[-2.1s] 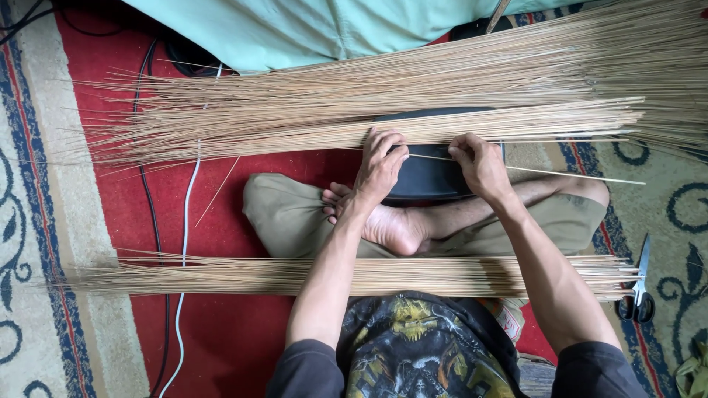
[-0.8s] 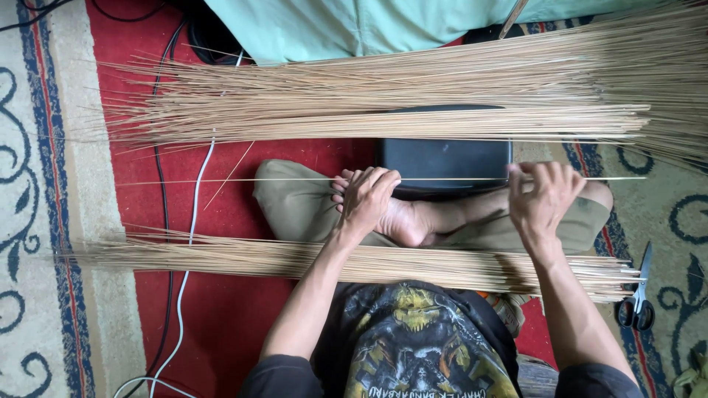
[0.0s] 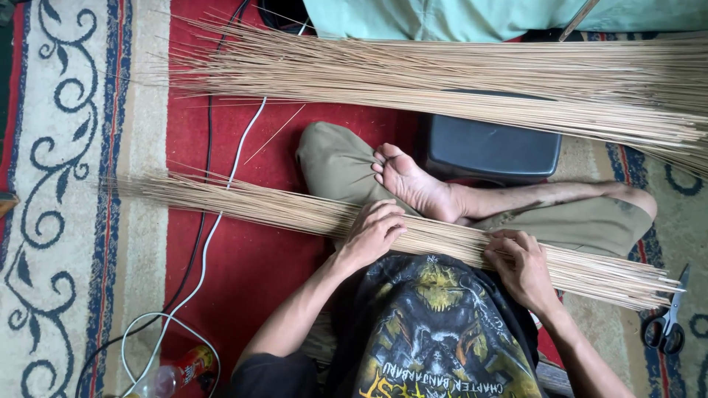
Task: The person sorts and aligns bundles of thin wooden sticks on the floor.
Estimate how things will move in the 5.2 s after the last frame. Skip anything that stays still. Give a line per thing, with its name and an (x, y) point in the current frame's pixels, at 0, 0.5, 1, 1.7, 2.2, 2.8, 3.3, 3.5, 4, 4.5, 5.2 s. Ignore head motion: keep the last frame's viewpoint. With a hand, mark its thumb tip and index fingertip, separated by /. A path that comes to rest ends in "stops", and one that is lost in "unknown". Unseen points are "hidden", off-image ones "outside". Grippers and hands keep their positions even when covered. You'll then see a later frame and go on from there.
slim bundle of thin wooden sticks: (398, 233) (400, 233) (402, 236) (404, 233) (397, 219) (397, 233) (386, 232) (383, 235) (389, 230) (403, 222) (403, 222)
left hand: (405, 230)/(404, 227) (417, 251)/(412, 228) (405, 251)/(414, 227) (401, 246)/(406, 223) (397, 228)/(403, 210) (397, 247)/(392, 232) (398, 246)/(391, 232) (397, 246)/(391, 235) (404, 244)/(417, 209) (458, 117)/(456, 110) (464, 121)/(471, 111)
right hand: (484, 255)/(488, 252) (473, 275)/(484, 240) (484, 279)/(484, 241) (484, 262)/(481, 241) (482, 248)/(479, 225) (486, 263)/(485, 251) (480, 265)/(479, 255) (480, 263)/(476, 255) (481, 267)/(469, 231) (509, 129)/(514, 121) (491, 113)/(493, 113)

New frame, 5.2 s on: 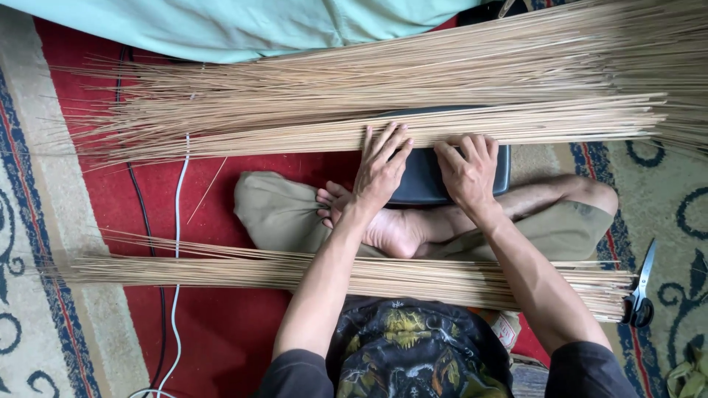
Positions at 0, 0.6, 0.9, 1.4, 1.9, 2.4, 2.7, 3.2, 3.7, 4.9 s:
left hand: (408, 152)/(414, 141) (406, 154)/(414, 142) (406, 153)/(414, 143) (408, 154)/(417, 142) (407, 152)/(416, 140) (409, 149)/(408, 143) (409, 149)/(408, 145) (411, 154)/(409, 150) (398, 173)/(403, 167) (395, 184)/(397, 180)
right hand: (434, 144)/(436, 144) (513, 157)/(508, 164) (462, 160)/(467, 150) (436, 150)/(442, 150) (560, 151)/(559, 153) (458, 149)/(460, 146) (460, 146)/(460, 147) (462, 153)/(461, 152) (458, 170)/(462, 168) (449, 165)/(457, 168)

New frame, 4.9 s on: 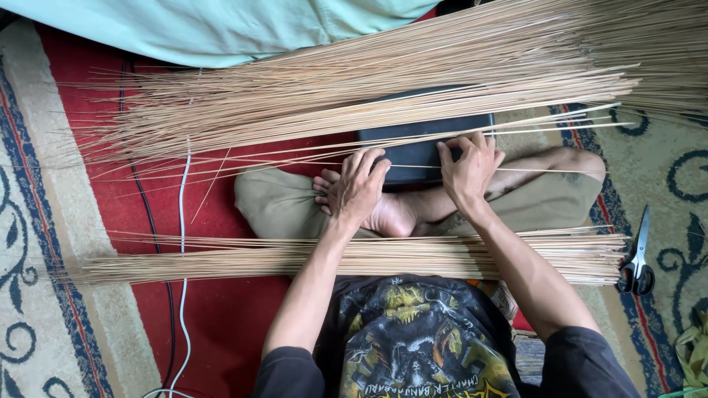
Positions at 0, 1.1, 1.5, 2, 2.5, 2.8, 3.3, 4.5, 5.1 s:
single thin wooden stick: (348, 165) (360, 161) (361, 162) (363, 162) (361, 163) stops
right hand: (439, 146)/(446, 149) (534, 144)/(534, 145) (564, 131)/(570, 134) (434, 135)/(438, 127) (438, 123)/(441, 127) (459, 119)/(462, 122) (432, 136)/(437, 132) (442, 179)/(448, 167) (445, 170)/(444, 167)

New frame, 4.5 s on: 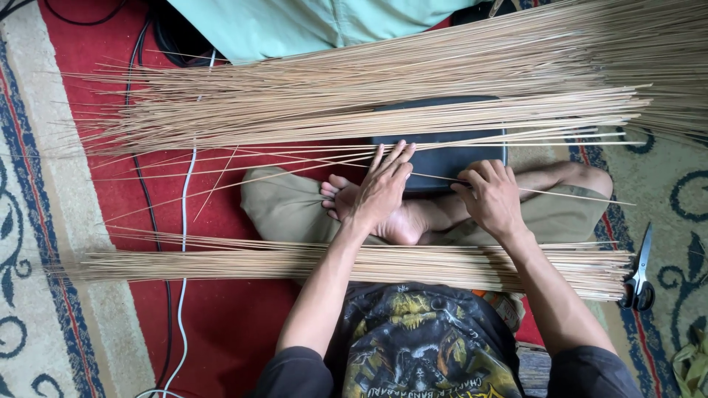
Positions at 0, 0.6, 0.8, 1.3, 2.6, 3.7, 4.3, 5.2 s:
single thin wooden stick: (372, 168) (374, 173) (369, 195) (361, 243) hidden hidden hidden hidden
single thin wooden stick: hidden (355, 151) (355, 151) (355, 151) (359, 149) (358, 192) (359, 242) hidden
left hand: (409, 173)/(411, 169) (395, 176)/(403, 169) (382, 194)/(384, 189) (372, 244)/(372, 241) (361, 156)/(368, 148) (362, 192)/(361, 188) (359, 243)/(359, 240) (363, 278)/(367, 236)
right hand: (453, 187)/(461, 175) (458, 179)/(458, 176) (453, 201)/(453, 196) (437, 252)/(439, 247) (444, 156)/(447, 147) (449, 196)/(452, 192) (457, 246)/(462, 241) (463, 286)/(454, 237)

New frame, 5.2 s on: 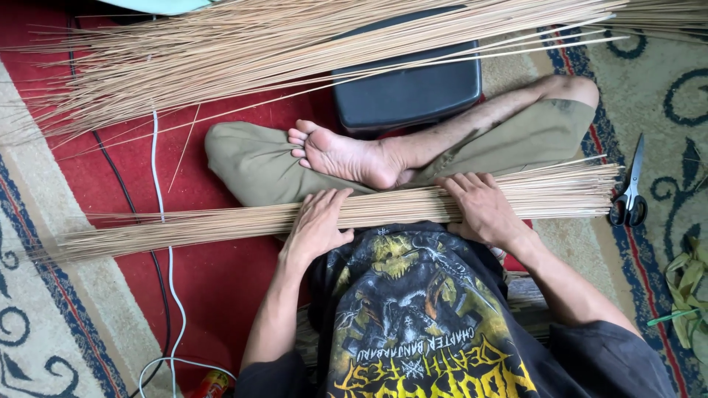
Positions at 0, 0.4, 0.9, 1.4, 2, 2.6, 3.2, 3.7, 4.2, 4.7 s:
slim bundle of thin wooden sticks: (343, 213) (343, 219) (338, 212) (337, 210) (365, 220) (336, 209) stops
single thin wooden stick: hidden hidden hidden hidden hidden hidden (342, 92) (337, 95) (337, 151) (334, 189)
left hand: (350, 234)/(349, 191) (351, 230)/(347, 211) (344, 223)/(347, 208) (342, 217)/(345, 203) (354, 230)/(355, 218) (374, 180)/(363, 150) (362, 90)/(358, 86) (358, 89)/(357, 85) (355, 146)/(354, 144) (350, 197)/(350, 196)
right hand: (451, 230)/(438, 181) (447, 227)/(441, 197) (448, 211)/(436, 185) (450, 212)/(438, 190) (465, 223)/(451, 200) (430, 190)/(431, 162) (427, 72)/(428, 70) (430, 80)/(433, 78) (432, 139)/(432, 139) (425, 193)/(423, 190)

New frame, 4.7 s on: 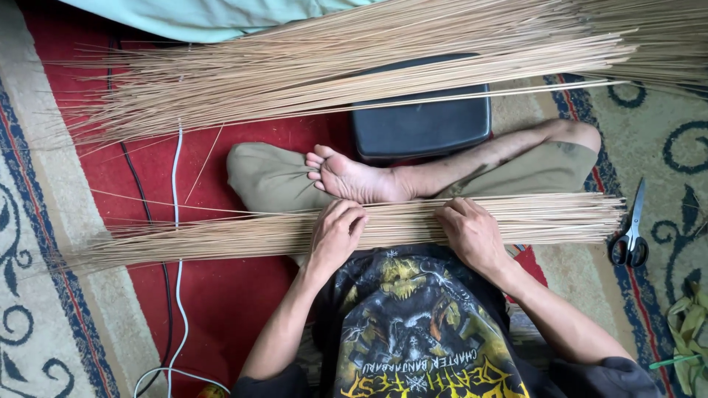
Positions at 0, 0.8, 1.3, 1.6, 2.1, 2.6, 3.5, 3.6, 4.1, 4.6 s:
single thin wooden stick: hidden hidden hidden (364, 113) (367, 117) (378, 114) (375, 142) (373, 155) (367, 212) hidden
left hand: (367, 217)/(367, 216) (371, 217)/(372, 207) (369, 141)/(373, 135) (373, 123)/(377, 113) (376, 119)/(381, 116) (380, 119)/(382, 114) (371, 147)/(379, 139) (370, 159)/(378, 152) (359, 216)/(365, 211) (364, 226)/(364, 225)
right hand: (439, 218)/(438, 216) (445, 213)/(445, 209) (451, 135)/(456, 132) (445, 114)/(445, 105) (444, 108)/(440, 108) (444, 100)/(445, 99) (452, 137)/(450, 139) (452, 153)/(450, 154) (446, 215)/(441, 213) (445, 229)/(440, 226)

